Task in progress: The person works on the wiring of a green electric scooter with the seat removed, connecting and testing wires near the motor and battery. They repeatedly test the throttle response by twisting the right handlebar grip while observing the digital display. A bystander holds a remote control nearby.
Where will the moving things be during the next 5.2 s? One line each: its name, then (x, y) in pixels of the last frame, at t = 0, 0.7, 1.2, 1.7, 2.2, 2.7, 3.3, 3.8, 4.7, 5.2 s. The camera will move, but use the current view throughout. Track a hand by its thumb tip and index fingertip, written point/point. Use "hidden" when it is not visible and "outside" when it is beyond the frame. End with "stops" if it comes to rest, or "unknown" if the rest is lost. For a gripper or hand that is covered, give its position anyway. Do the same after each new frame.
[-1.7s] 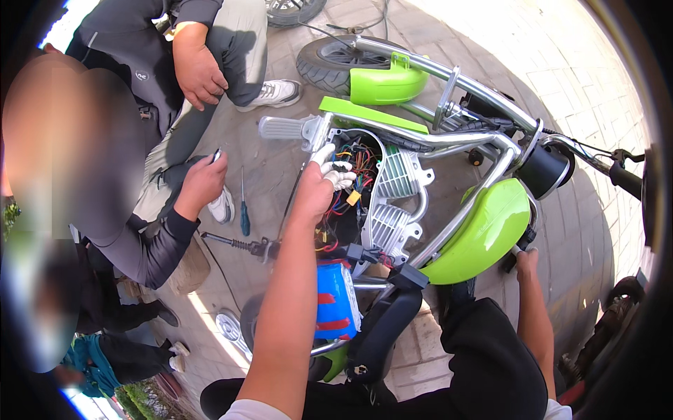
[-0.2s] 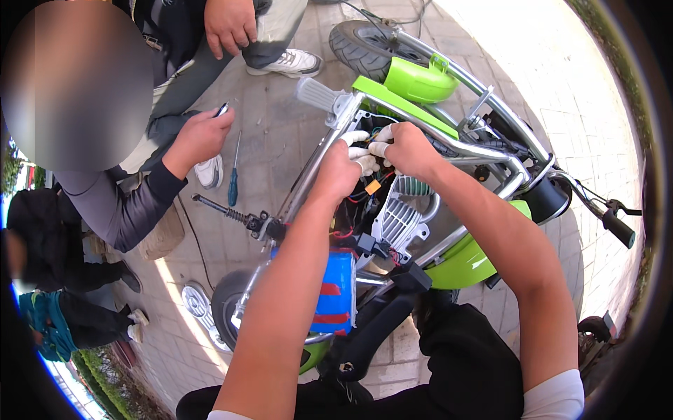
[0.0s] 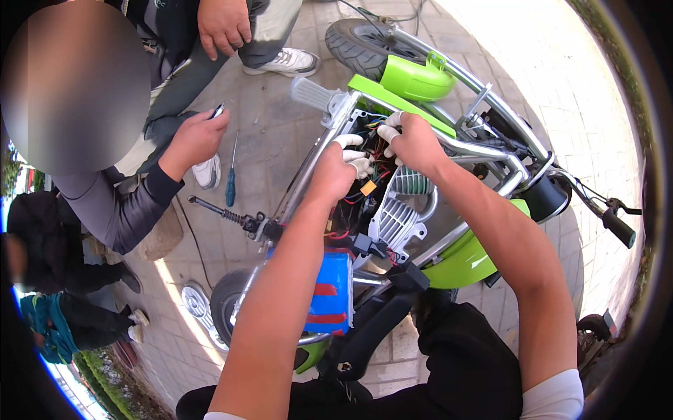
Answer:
bundle of colored wires with connectors: (372, 155) (377, 154) (346, 149) (322, 137) (328, 138) (332, 143) (355, 153) (353, 152) (342, 147) (317, 136)
left hand: (365, 162)/(360, 141) (370, 161)/(370, 149) (336, 137)/(341, 138) (312, 121)/(318, 123) (317, 122)/(322, 123) (320, 128)/(326, 130) (341, 138)/(347, 141) (337, 135)/(343, 138) (327, 133)/(332, 136) (306, 122)/(313, 122)
right hand: (379, 129)/(382, 136) (390, 137)/(390, 147) (503, 268)/(501, 271) (483, 256)/(482, 254) (482, 254)/(490, 261) (489, 257)/(488, 255) (495, 259)/(499, 263) (498, 257)/(497, 258) (495, 259)/(494, 255) (486, 251)/(493, 258)

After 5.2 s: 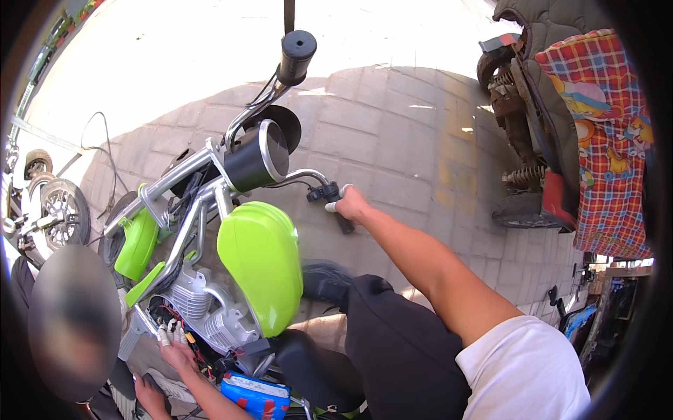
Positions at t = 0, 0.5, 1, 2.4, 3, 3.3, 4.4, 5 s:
bundle of colored wires with connectors: (171, 324) (169, 329) (169, 328) (174, 324) (181, 315) (181, 314) (177, 312) (175, 311)
left hand: (157, 330)/(161, 322) (155, 331)/(160, 323) (153, 331)/(159, 323) (161, 328)/(165, 321) (169, 321)/(173, 315) (169, 321)/(173, 315) (170, 319)/(174, 310) (167, 319)/(169, 310)
right hand: (326, 209)/(341, 198) (324, 210)/(338, 199) (316, 208)/(332, 207) (330, 206)/(345, 197) (342, 194)/(351, 190) (343, 192)/(350, 190) (184, 308)/(177, 304) (180, 306)/(175, 306)

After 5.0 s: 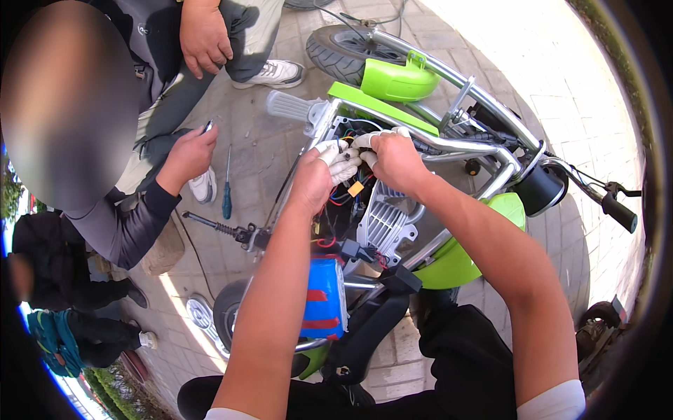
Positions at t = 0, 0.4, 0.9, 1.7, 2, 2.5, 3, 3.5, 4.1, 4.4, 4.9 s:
bundle of colored wires with connectors: (352, 152) (350, 151) (351, 150) (351, 154) (352, 154) (352, 152) (322, 145) (299, 145) (287, 145) stops
left hand: (336, 146)/(344, 142) (338, 145)/(346, 139) (342, 146)/(349, 142) (343, 152)/(350, 146) (347, 153)/(353, 146) (348, 154)/(353, 148) (314, 142)/(319, 135) (296, 137)/(300, 129) (287, 131)/(292, 123) stops
right hand: (364, 157)/(358, 150) (364, 156)/(359, 143) (369, 160)/(355, 136) (369, 161)/(353, 130) (370, 161)/(352, 128) (366, 161)/(351, 137) (537, 242)/(539, 240) (497, 234)/(496, 239) (496, 231)/(495, 238) (495, 231)/(494, 237) (485, 249)/(483, 247)

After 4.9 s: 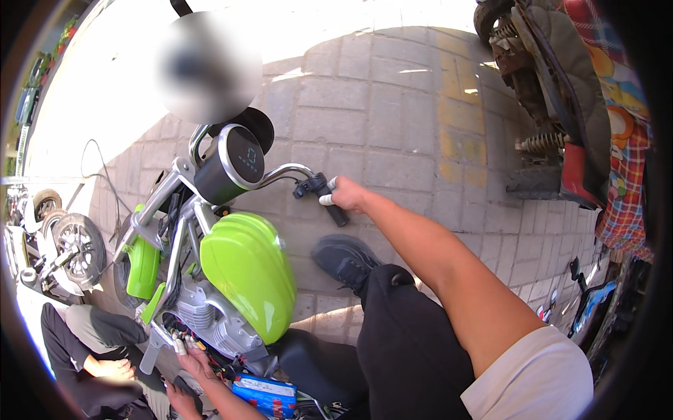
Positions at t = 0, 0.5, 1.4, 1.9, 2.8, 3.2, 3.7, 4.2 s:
right hand: (318, 203)/(323, 196) (317, 204)/(331, 189) (297, 195)/(316, 196) (308, 197)/(316, 198) (301, 200)/(313, 198) (296, 198)/(308, 196) (294, 198)/(306, 196) (313, 203)/(317, 199)

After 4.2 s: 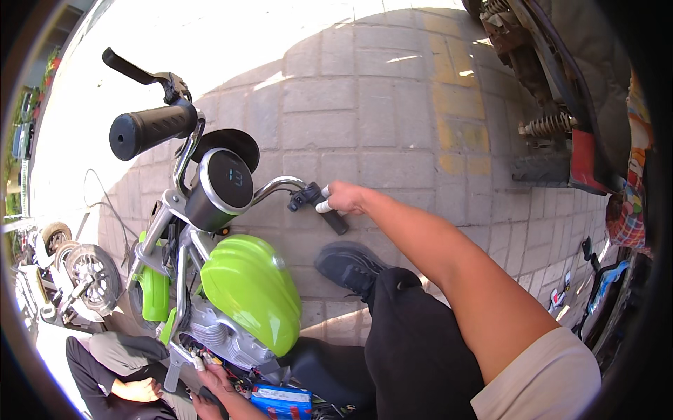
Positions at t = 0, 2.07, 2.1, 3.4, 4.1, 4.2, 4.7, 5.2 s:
bundle of colored wires with connectors: (203, 356) (204, 338) (204, 339) (203, 333) (202, 333) (201, 334) stops
left hand: (195, 357)/(194, 350) (202, 346)/(200, 339) (202, 346)/(200, 339) (204, 342)/(202, 335) (210, 341)/(202, 331) (210, 342)/(201, 332) (211, 337)/(202, 327) (204, 339)/(198, 331)
right hand: (311, 212)/(316, 206) (311, 180)/(326, 184) (311, 180)/(326, 184) (300, 135)/(303, 122) (201, 326)/(200, 321) (200, 329)/(198, 324) (195, 337)/(195, 333) (191, 335)/(193, 332)

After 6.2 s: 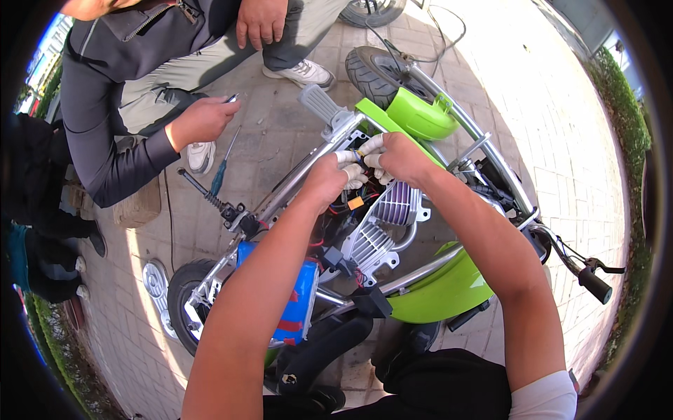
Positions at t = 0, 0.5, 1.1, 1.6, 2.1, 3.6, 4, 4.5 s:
bundle of colored wires with connectors: (361, 160) (361, 162) (362, 160) (360, 160) (358, 161) (348, 158) (308, 150) (287, 147)
black throttle grip: (464, 317) (464, 317) (464, 317) (464, 317) (464, 317) (464, 317) (449, 315) (447, 314)
left hand: (361, 168)/(363, 161) (359, 171)/(361, 164) (356, 175)/(363, 164) (354, 172)/(357, 165) (349, 169)/(358, 163) (345, 153)/(345, 150) (304, 139)/(307, 136) (289, 134)/(294, 134)
right hand: (368, 160)/(363, 157) (369, 170)/(362, 162) (365, 164)/(364, 164) (366, 161)/(362, 160) (365, 162)/(362, 159) (407, 332)/(402, 326) (466, 290)/(465, 296) (464, 288)/(464, 295)

